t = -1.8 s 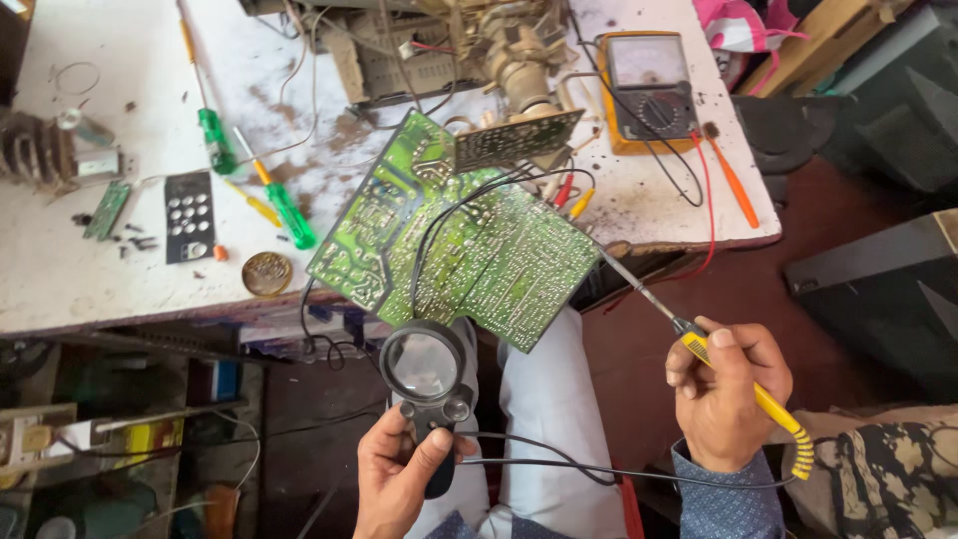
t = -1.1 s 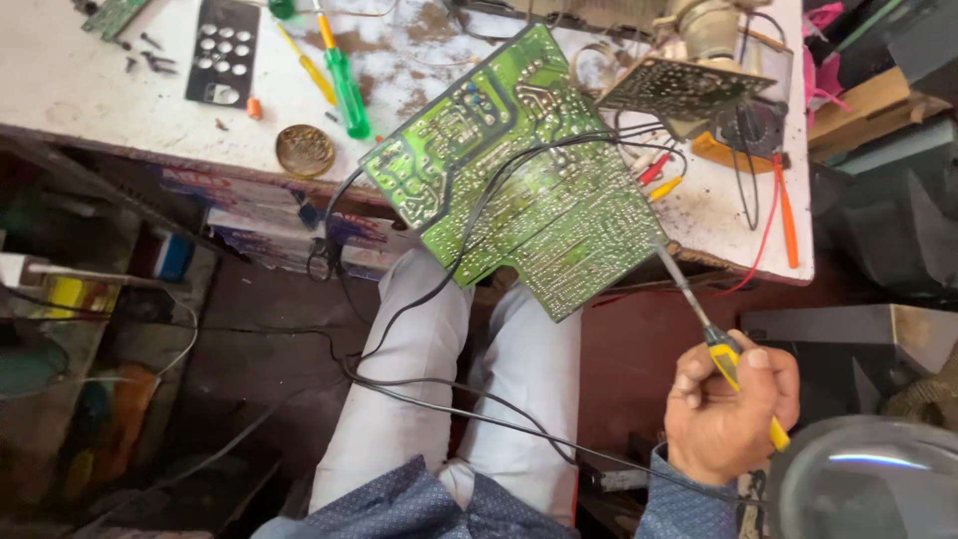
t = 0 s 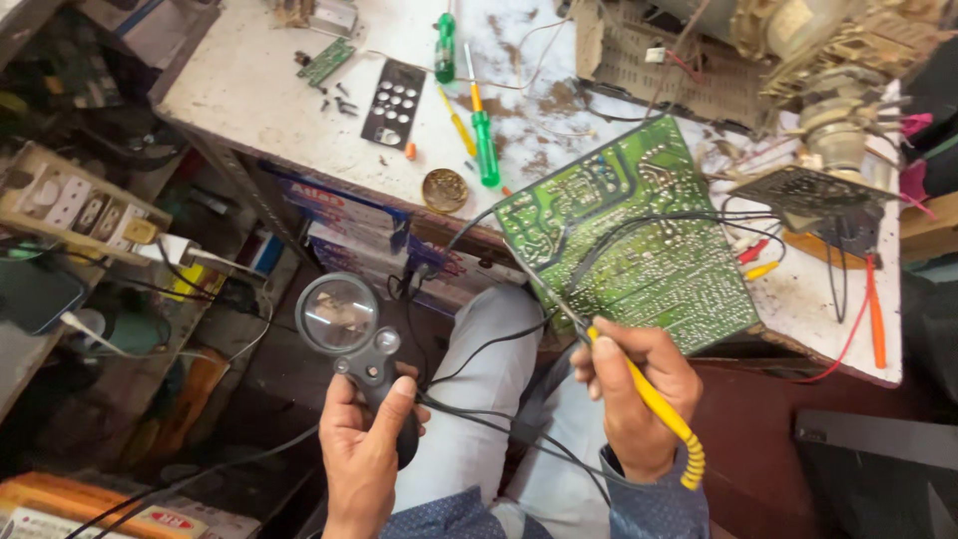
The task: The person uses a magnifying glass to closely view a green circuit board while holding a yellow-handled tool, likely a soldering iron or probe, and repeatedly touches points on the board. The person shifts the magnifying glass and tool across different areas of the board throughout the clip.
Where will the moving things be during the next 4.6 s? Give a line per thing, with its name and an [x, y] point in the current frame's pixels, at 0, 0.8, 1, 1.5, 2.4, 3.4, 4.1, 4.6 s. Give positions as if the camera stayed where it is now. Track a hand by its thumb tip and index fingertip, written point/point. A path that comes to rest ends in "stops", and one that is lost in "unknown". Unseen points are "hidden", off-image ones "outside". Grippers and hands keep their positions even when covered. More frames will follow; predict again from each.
black magnifying glass: [358, 347] [360, 352] [379, 348] [395, 345] [394, 348] [566, 379] [660, 404] [664, 407]
yellow-handled soldering iron: [602, 343] [579, 275] [631, 339] [603, 361] [598, 359] [764, 449] [743, 469] [722, 447]
left hand: [406, 386]/[399, 370] [385, 390]/[390, 378] [404, 385]/[408, 369] [421, 382]/[425, 368] [418, 384]/[424, 367] [565, 433]/[563, 403] [659, 452]/[654, 416] [665, 454]/[656, 412]
right hand: [607, 344]/[602, 327] [557, 251]/[553, 242] [639, 333]/[632, 327] [610, 365]/[609, 346] [607, 364]/[607, 349] [797, 447]/[775, 444] [770, 466]/[750, 458] [749, 443]/[731, 436]

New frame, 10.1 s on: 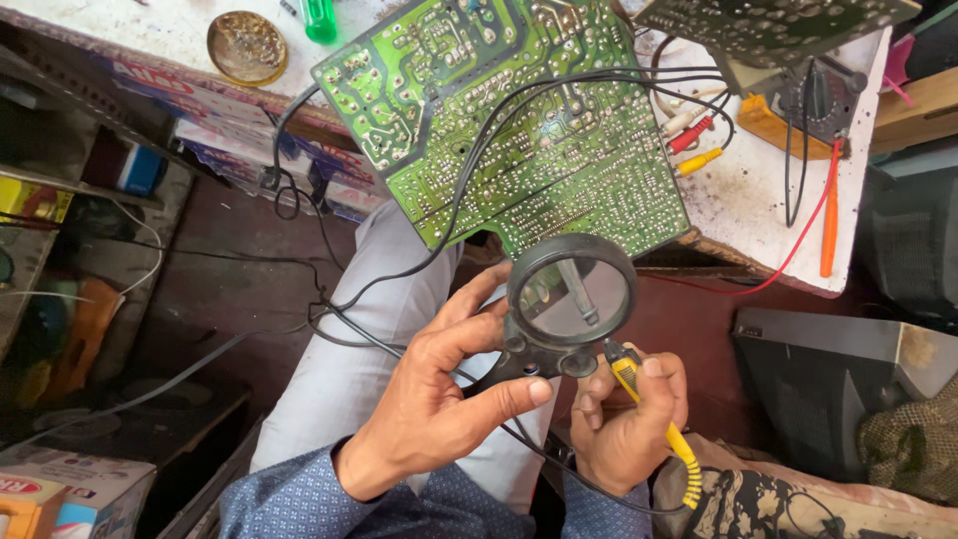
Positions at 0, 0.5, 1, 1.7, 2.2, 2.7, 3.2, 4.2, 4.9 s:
right hand: [660, 364]/[641, 362] [664, 367]/[646, 368] [656, 361]/[638, 351] [637, 361]/[621, 347] [640, 361]/[623, 347] [664, 364]/[646, 357] stops

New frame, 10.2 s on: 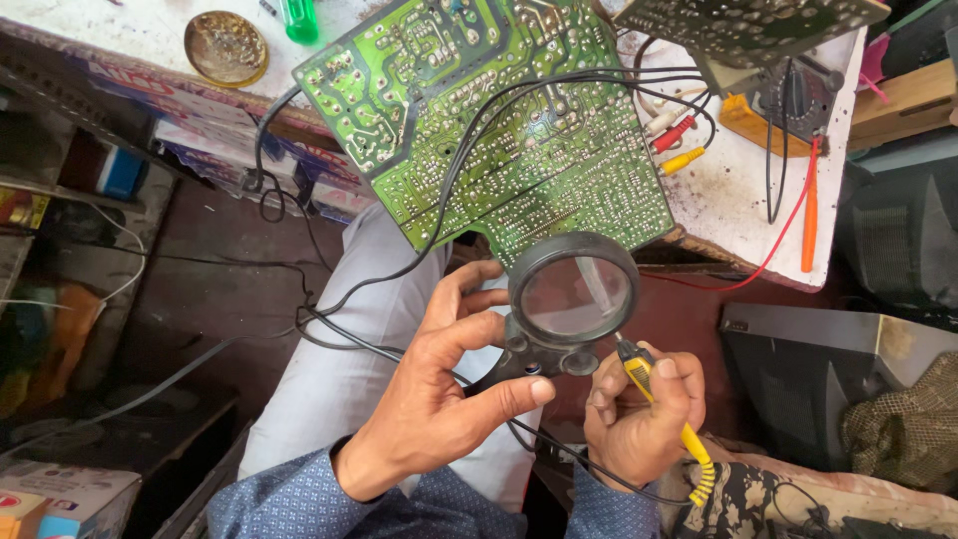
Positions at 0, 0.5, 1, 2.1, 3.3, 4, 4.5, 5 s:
black magnifying glass: [554, 337] [556, 339] [553, 349] stops
yellow-handled soldering iron: [638, 368] [633, 365] [651, 384] [623, 388] [623, 384] [625, 382] stops
right hand: [671, 366]/[653, 369] [667, 359]/[648, 356] [686, 382]/[666, 385] [652, 382]/[632, 373] [653, 378]/[632, 370] [655, 376]/[636, 369] [660, 376]/[641, 375] [662, 379]/[644, 377]

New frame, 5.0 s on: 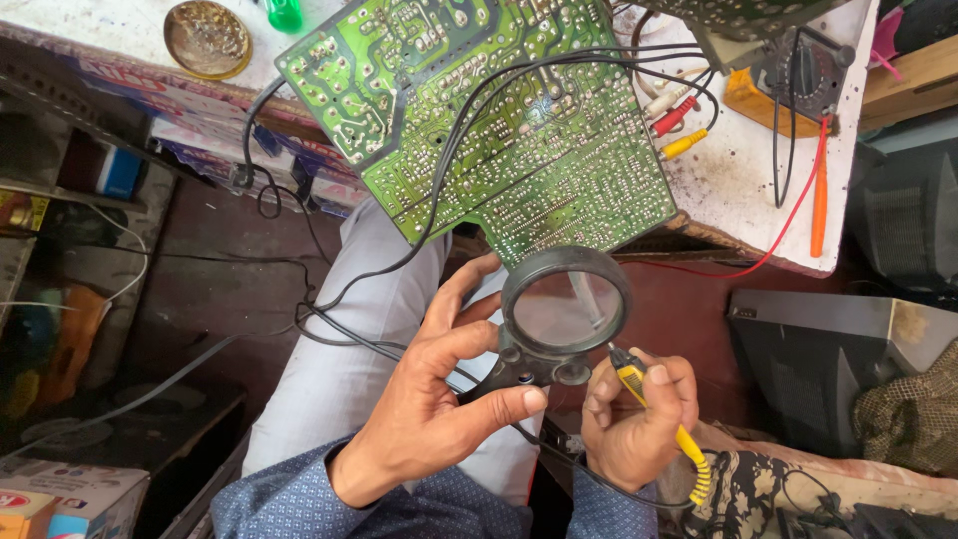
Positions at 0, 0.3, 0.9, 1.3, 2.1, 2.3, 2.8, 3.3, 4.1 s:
black magnifying glass: [546, 346] [548, 346] [548, 346] [549, 348] [549, 347] [549, 347] [548, 348] [547, 349] [414, 340]
yellow-handled soldering iron: [629, 374] [626, 373] [631, 375] [628, 374] [631, 374] [629, 374] [629, 375] [627, 374] [486, 212]
left hand: [540, 409]/[538, 350] [540, 410]/[539, 351] [541, 410]/[539, 352] [543, 412]/[542, 353] [541, 411]/[538, 351] [542, 411]/[541, 353] [541, 413]/[539, 352] [543, 414]/[540, 352] [414, 395]/[429, 358]
right hand: [661, 372]/[643, 369] [658, 368]/[639, 367] [664, 371]/[644, 369] [659, 369]/[640, 368] [665, 372]/[643, 369] [662, 368]/[644, 364] [662, 369]/[643, 368] [663, 370]/[644, 371] [483, 211]/[481, 192]

